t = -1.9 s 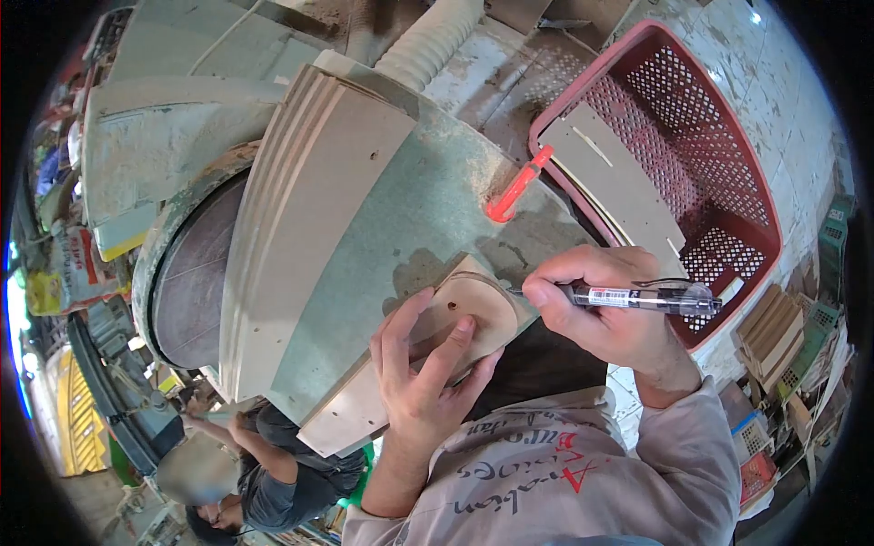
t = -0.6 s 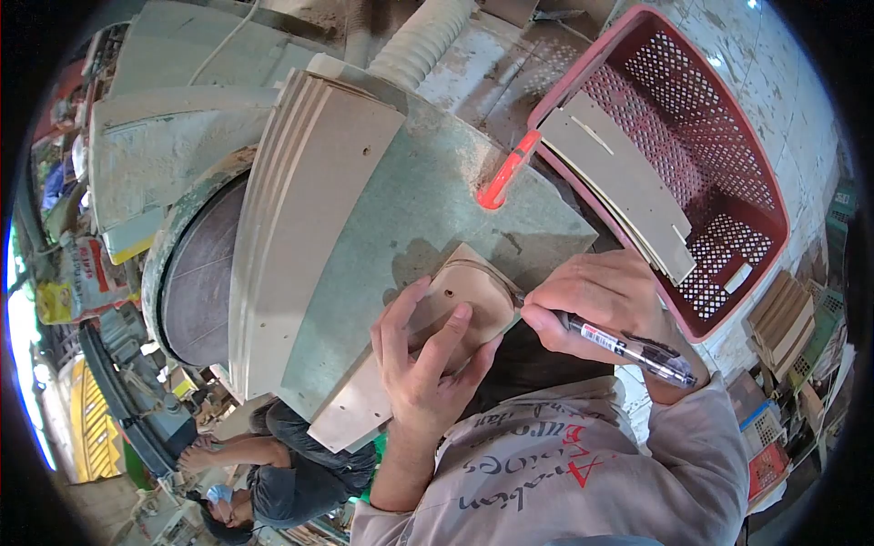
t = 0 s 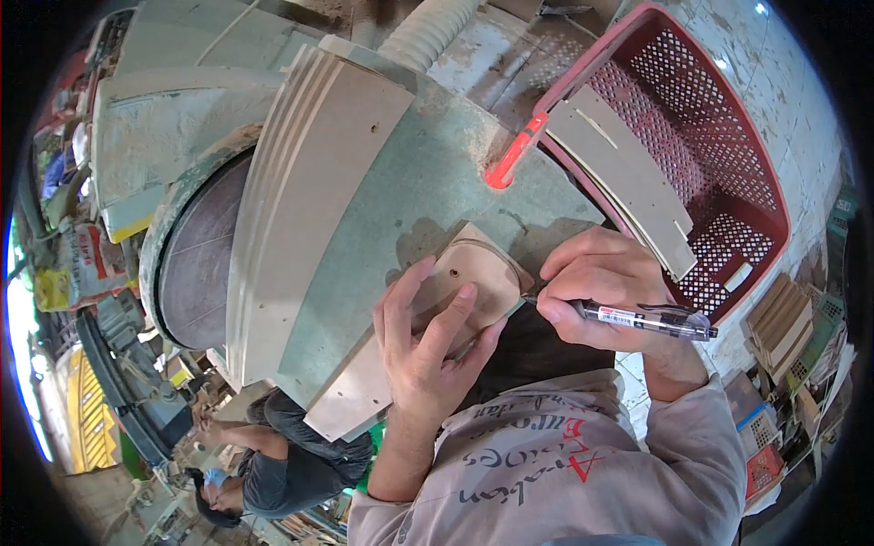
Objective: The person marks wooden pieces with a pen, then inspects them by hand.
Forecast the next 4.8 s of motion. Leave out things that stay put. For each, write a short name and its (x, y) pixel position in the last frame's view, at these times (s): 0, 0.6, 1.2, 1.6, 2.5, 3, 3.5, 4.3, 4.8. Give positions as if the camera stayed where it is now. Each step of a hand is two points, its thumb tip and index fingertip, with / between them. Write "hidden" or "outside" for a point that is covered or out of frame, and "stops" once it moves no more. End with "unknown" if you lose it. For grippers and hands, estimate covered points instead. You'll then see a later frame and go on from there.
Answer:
black and clear pen: (625, 317) (630, 303) (622, 290) (622, 358) (621, 293) (574, 207) (581, 194) (536, 199) (624, 183)
right hand: (538, 312)/(552, 294) (536, 291)/(555, 276) (528, 280)/(542, 266) (532, 328)/(547, 317) (525, 301)/(548, 280) (493, 266)/(525, 240) (480, 249)/(515, 229) (463, 244)/(485, 228) (483, 205)/(475, 187)

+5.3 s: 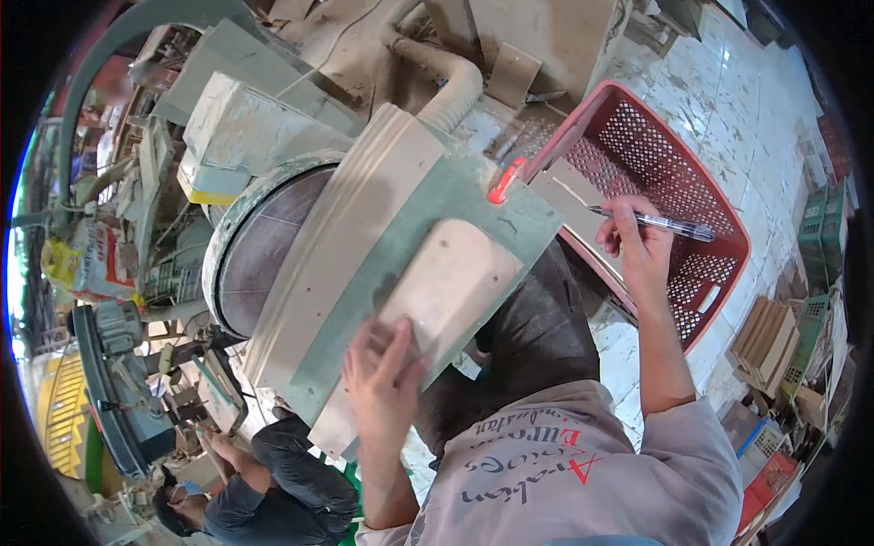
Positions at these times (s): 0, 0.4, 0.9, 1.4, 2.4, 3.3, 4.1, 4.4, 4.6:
black and clear pen: (655, 222) (672, 249) (646, 280) (655, 336) outside hidden hidden hidden hidden
rounded-end wooden template: (407, 321) (373, 293) (352, 314) stops
rectangular wooden plank with holes: (457, 321) (457, 321) (415, 354) (433, 354) hidden hidden hidden hidden hidden
left hand: (420, 366)/(405, 325) (398, 317)/(380, 282) (408, 404)/(366, 371) (424, 424)/(371, 390) (390, 351)/(390, 312) (424, 344)/(423, 328) stops
right hand: (619, 205)/(604, 207) (636, 231)/(620, 230) (602, 266)/(587, 258) (599, 322)/(588, 322) (580, 24)/(571, 26) unknown

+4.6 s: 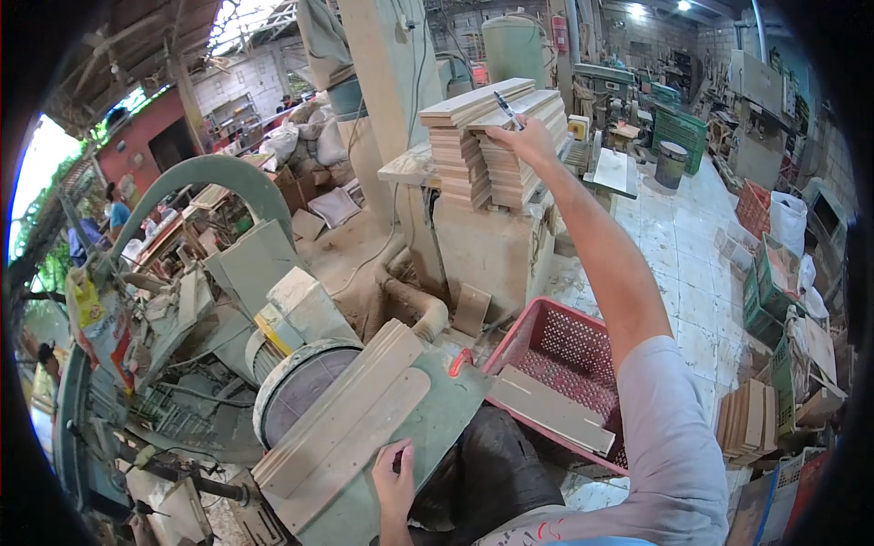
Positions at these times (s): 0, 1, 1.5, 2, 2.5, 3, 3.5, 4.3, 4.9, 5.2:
black and clear pen: (507, 109) (518, 103) (512, 113) (448, 380) (427, 324) (436, 321) (446, 337) (438, 356) (449, 338) (466, 362)
rounded-end wooden template: (352, 449) (352, 449) (352, 449) (352, 449) (352, 449) (352, 449) (352, 449) (352, 449) (351, 462) (367, 489)
rectangular wooden plank with holes: (344, 412) (344, 412) (344, 412) (344, 412) (342, 417) (343, 418) (349, 449) (384, 488) (392, 504) (392, 504)
left hand: (408, 449)/(408, 443) (408, 448)/(405, 440) (407, 449)/(406, 441) (386, 460)/(386, 452) (276, 503)/(259, 493) (276, 506)/(269, 497) (265, 536)/(265, 531) (286, 545)/(277, 538) (278, 538)/(279, 531) outside
right hand: (488, 131)/(506, 131) (494, 126)/(512, 121) (487, 131)/(501, 122) (428, 382)/(417, 390) (416, 342)/(417, 331) (426, 339)/(414, 329) (439, 361)/(424, 358) (432, 368)/(435, 376) (445, 362)/(438, 362) (464, 381)/(456, 384)

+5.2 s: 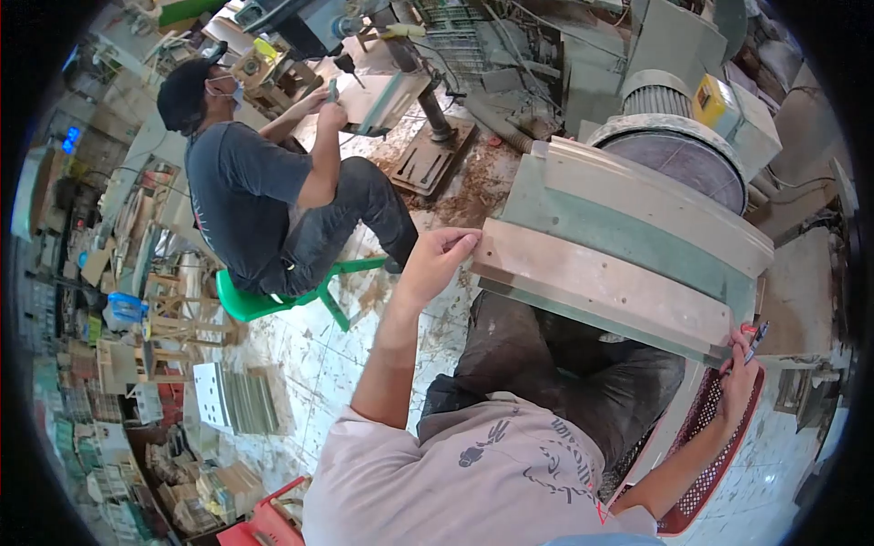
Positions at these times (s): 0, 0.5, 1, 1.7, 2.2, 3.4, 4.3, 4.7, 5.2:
black and clear pen: (754, 343) (753, 350) (753, 348) (746, 349) (749, 351) (686, 340) (680, 329) stops
rounded-end wooden template: (612, 283) (608, 288) (611, 288) (628, 299) (632, 303) (608, 291) stops
rectangular wooden plank with holes: (587, 308) (587, 308) (587, 308) (587, 308) (605, 323) (596, 321) stops
left hand: (473, 237)/(477, 234) (472, 249)/(475, 245) (471, 250)/(475, 245) (469, 249)/(472, 243) (469, 247)/(471, 244) (551, 300)/(562, 268) (565, 312)/(575, 279) stops
right hand: (737, 346)/(730, 335) (736, 351)/(731, 339) (733, 350)/(728, 339) (734, 351)/(727, 341) (734, 355)/(727, 344) (681, 357)/(700, 322) (680, 351)/(691, 313) (679, 352)/(690, 316) (683, 345)/(688, 302)

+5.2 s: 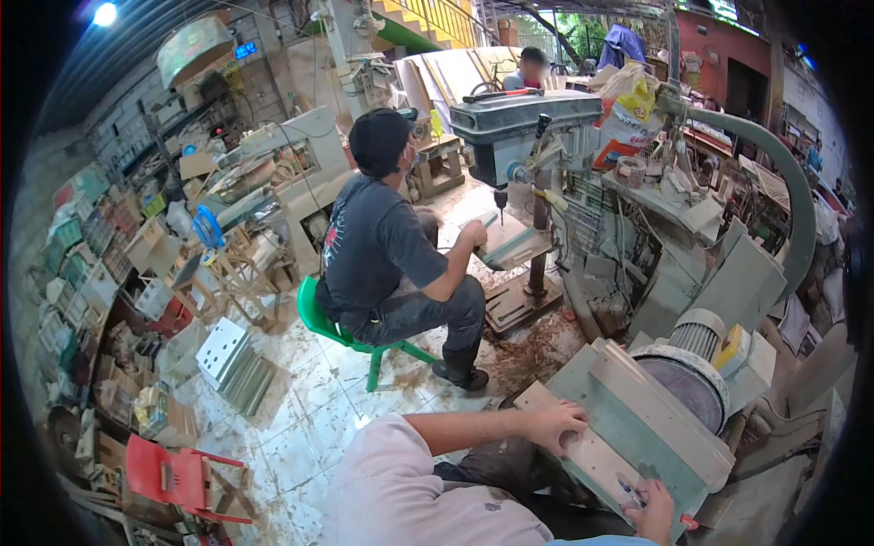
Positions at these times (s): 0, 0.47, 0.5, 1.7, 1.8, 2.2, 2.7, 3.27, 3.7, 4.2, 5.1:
black and clear pen: (634, 493) (633, 491) (634, 491) (639, 480) (638, 480) (643, 482) (656, 492) (722, 491) hidden hidden (679, 519)
left hand: (558, 454)/(574, 438) (561, 456)/(578, 439) (561, 456)/(578, 440) (560, 454)/(573, 444) (559, 455)/(572, 443) (562, 453)/(575, 441) (562, 456)/(577, 442) (573, 429)/(580, 411) (543, 392)/(543, 378) (529, 392)/(527, 390) (533, 380)/(534, 380)
right hand: (629, 509)/(646, 480) (622, 515)/(646, 486) (622, 515)/(646, 485) (623, 511)/(646, 481) (623, 511)/(646, 481) (621, 511)/(646, 483) (629, 510)/(659, 486) (699, 484)/(688, 489) (708, 509)/(702, 507) (682, 512)/(672, 515) (680, 503)/(682, 505)

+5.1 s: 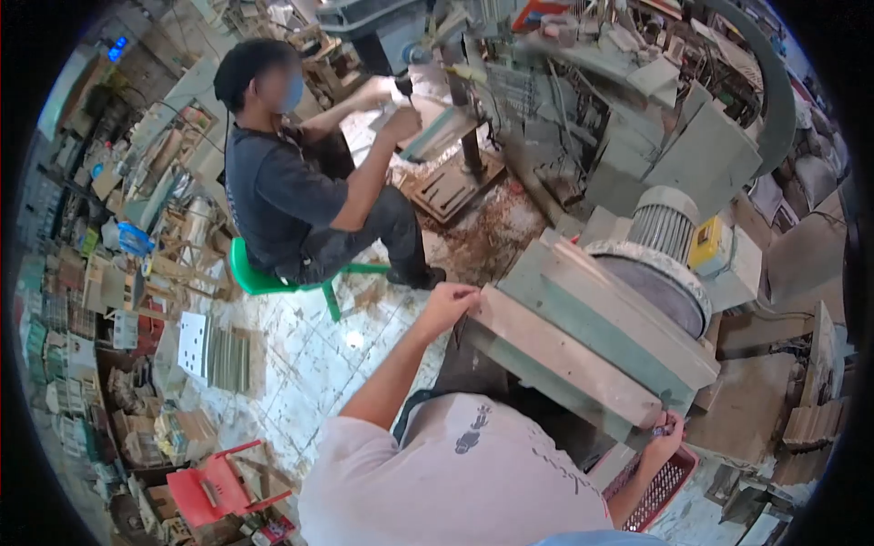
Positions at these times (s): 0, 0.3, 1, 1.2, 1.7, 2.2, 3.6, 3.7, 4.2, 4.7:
black and clear pen: (664, 430) (664, 427) (660, 429) (659, 429) (660, 428) (658, 429) (626, 390) stops
left hand: (477, 297)/(479, 294) (476, 297)/(477, 294) (476, 297)/(477, 295) (477, 297)/(477, 295) (477, 297)/(476, 296) (474, 302)/(475, 294) (529, 361)/(550, 341) (529, 359)/(550, 341) unknown
right hand: (664, 414)/(667, 414) (665, 413)/(668, 413) (663, 416)/(667, 418) (662, 416)/(665, 418) (660, 414)/(664, 418) (660, 416)/(665, 418) (604, 413)/(618, 381) stops

